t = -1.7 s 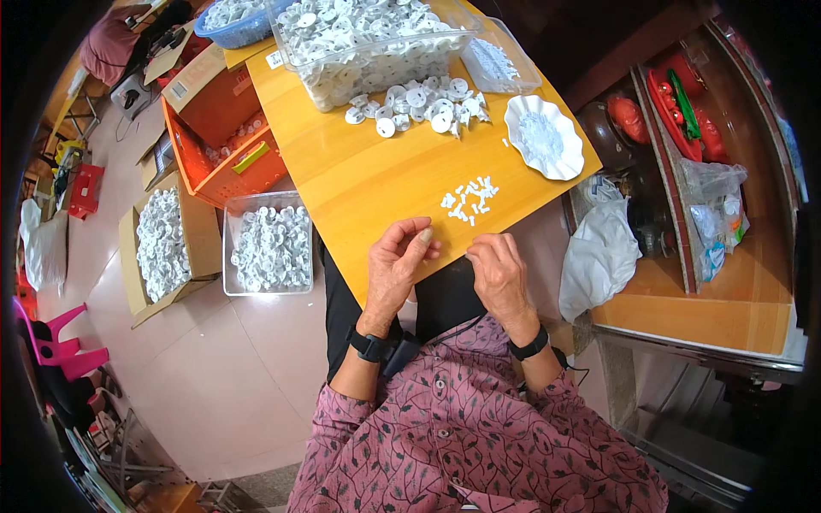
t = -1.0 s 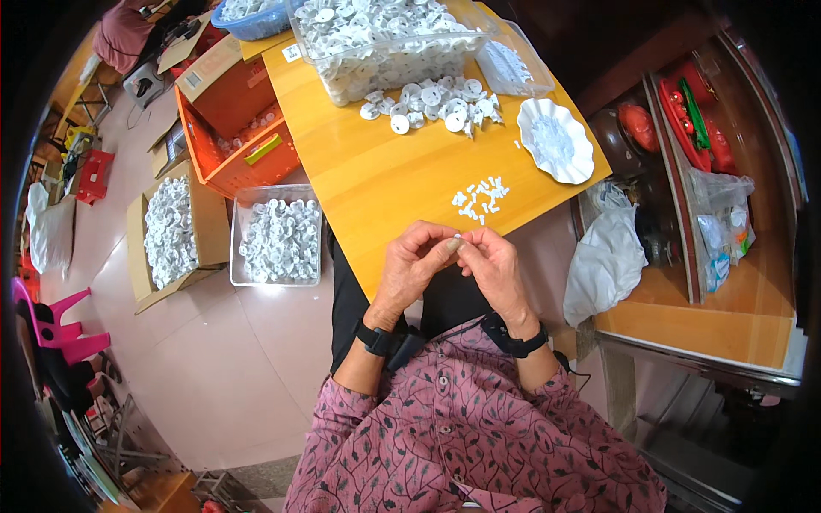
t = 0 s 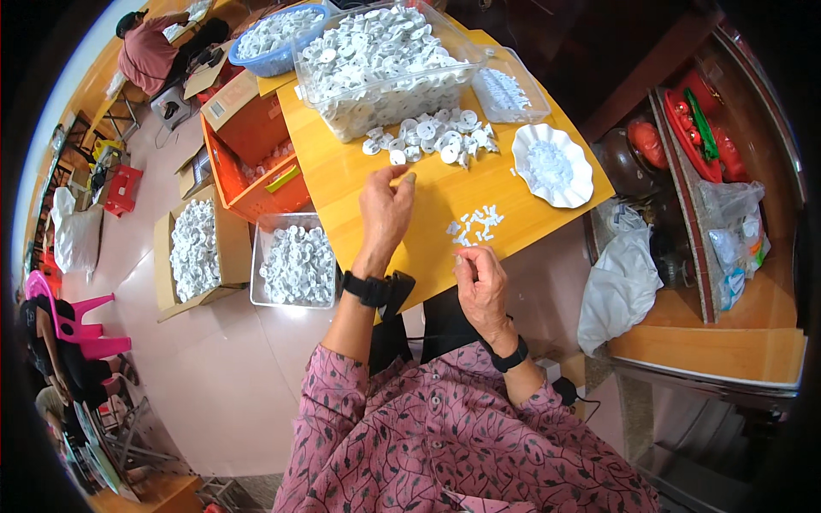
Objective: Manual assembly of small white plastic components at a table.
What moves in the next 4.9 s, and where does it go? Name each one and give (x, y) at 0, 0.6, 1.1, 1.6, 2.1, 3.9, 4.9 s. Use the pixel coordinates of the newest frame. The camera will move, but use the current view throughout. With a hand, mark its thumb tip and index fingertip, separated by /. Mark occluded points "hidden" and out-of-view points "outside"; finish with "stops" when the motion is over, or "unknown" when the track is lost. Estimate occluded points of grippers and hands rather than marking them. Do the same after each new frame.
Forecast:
white plastic disc: (398, 158) (406, 170) (441, 225) (440, 247) stops
left hand: (412, 178)/(406, 172) (413, 174)/(404, 169) (434, 224)/(430, 227) (431, 253)/(436, 230) (434, 260)/(441, 235) (437, 267)/(438, 237) (442, 261)/(442, 237)
right hand: (462, 258)/(465, 253) (470, 259)/(468, 256) (479, 258)/(474, 254) (463, 256)/(464, 252) (457, 255)/(458, 250) stops

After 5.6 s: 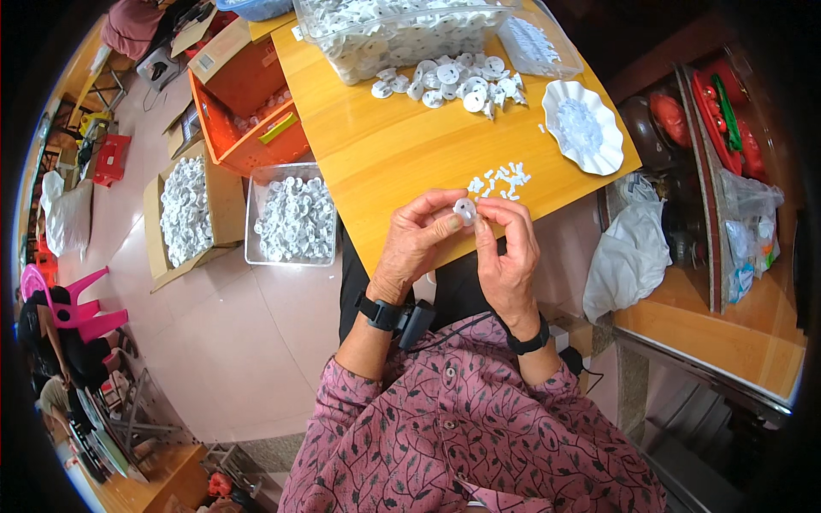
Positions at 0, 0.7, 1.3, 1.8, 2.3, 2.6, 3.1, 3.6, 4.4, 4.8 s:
white plastic disc: (464, 209) (438, 202) hidden hidden hidden hidden hidden hidden hidden hidden
white plastic disc: (416, 92) (416, 92) (416, 92) (416, 92) (414, 89) (421, 117) (435, 180) (448, 193) (462, 220) (468, 225)
small white plastic pin: hidden hidden (497, 208) (497, 208) (497, 208) (499, 210) (499, 217) (502, 226) (484, 214) (474, 210)
left hand: (458, 218)/(461, 194) (436, 214)/(437, 189) (256, 213)/(259, 208) (369, 128)/(359, 122) (418, 93)/(410, 79) (420, 118)/(411, 105) (436, 177)/(442, 170) (431, 191)/(448, 179) (451, 205)/(465, 207) (463, 213)/(471, 214)
right hand: (483, 221)/(486, 213) (461, 229)/(451, 209) (517, 222)/(515, 210) (500, 213)/(497, 201) (515, 225)/(512, 215) (506, 229)/(504, 218) (504, 224)/(506, 214) (508, 231)/(507, 221) (492, 218)/(492, 215) (484, 213)/(485, 206)

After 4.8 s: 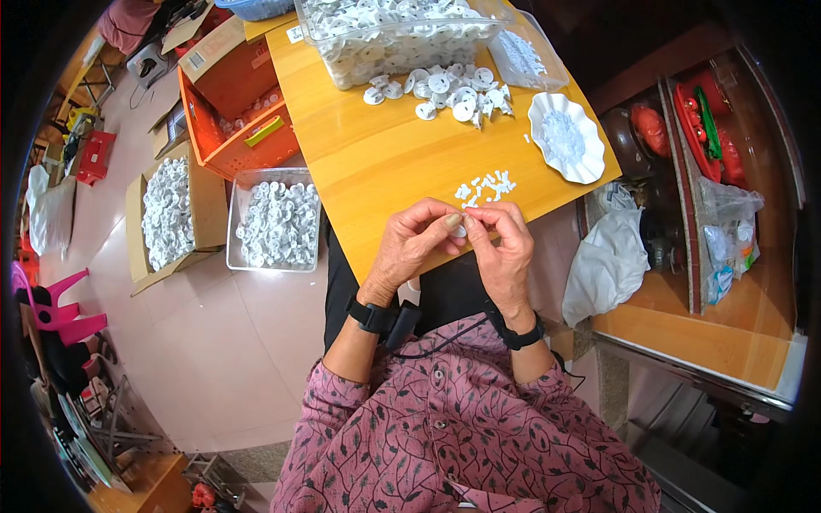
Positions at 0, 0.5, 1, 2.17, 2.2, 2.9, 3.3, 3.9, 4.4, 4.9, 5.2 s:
white plastic disc: (458, 230) (458, 229) (454, 210) (457, 216) (457, 216) (454, 211) (456, 212) (455, 216) (454, 212) (447, 204) (449, 205)
left hand: (453, 218)/(461, 219) (452, 217)/(461, 221) (437, 206)/(454, 200) (445, 214)/(454, 205) (444, 214)/(453, 204) (442, 221)/(451, 195) (447, 227)/(451, 200) (453, 231)/(454, 205) (450, 227)/(449, 201) (440, 215)/(443, 192) (441, 218)/(443, 193)

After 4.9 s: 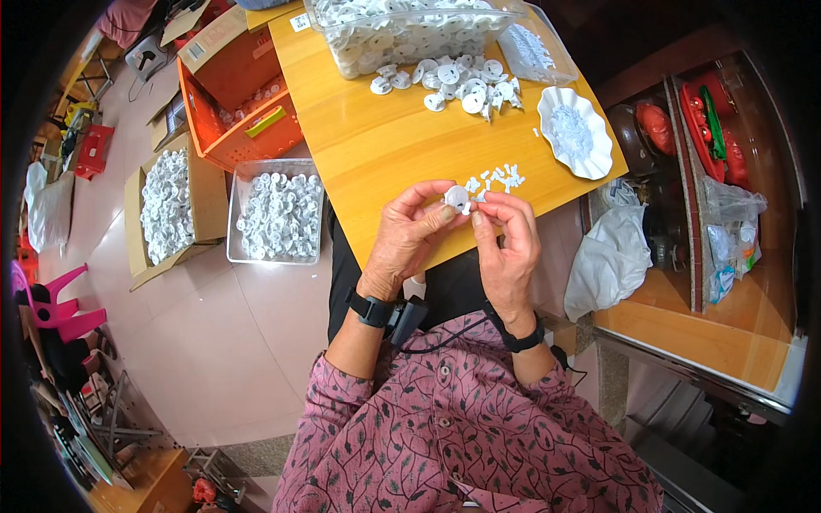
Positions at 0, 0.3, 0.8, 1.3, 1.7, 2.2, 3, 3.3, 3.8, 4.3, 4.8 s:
left hand: (449, 209)/(452, 185) (450, 212)/(451, 186) (451, 212)/(453, 187) (451, 215)/(451, 188) (453, 217)/(452, 188) (455, 219)/(453, 190) (457, 220)/(455, 194) (458, 221)/(456, 194) (452, 217)/(451, 193) (269, 194)/(270, 188) (443, 187)/(433, 177)
right hand: (480, 215)/(486, 209) (471, 220)/(478, 211) (479, 214)/(487, 213) (474, 208)/(483, 207) (473, 207)/(481, 206) (472, 208)/(481, 207) (477, 208)/(480, 206) (475, 208)/(478, 206) (477, 209)/(481, 208) (434, 501)/(434, 497) outside

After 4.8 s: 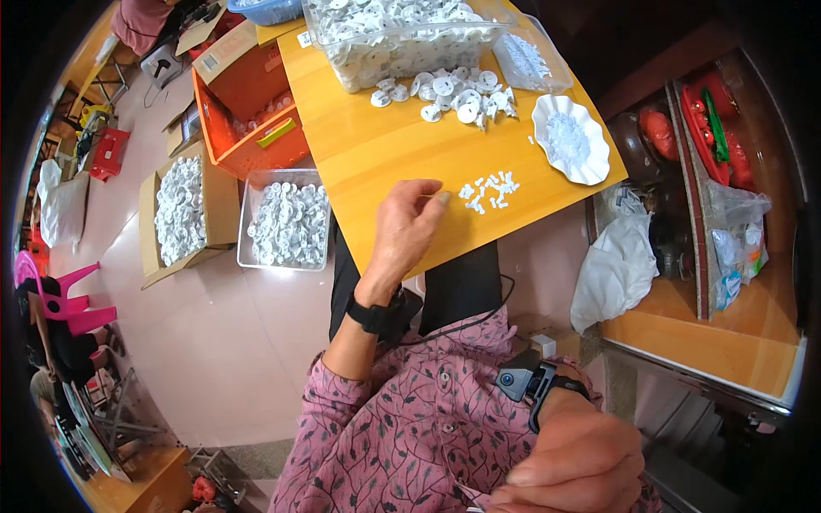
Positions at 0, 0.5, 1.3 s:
white plastic disc: (431, 113) (442, 112) (450, 190)
left hand: (442, 193)/(434, 183) (437, 122)/(434, 106) (444, 189)/(442, 184)
right hand: outside (508, 251)/(509, 243) (498, 251)/(493, 227)

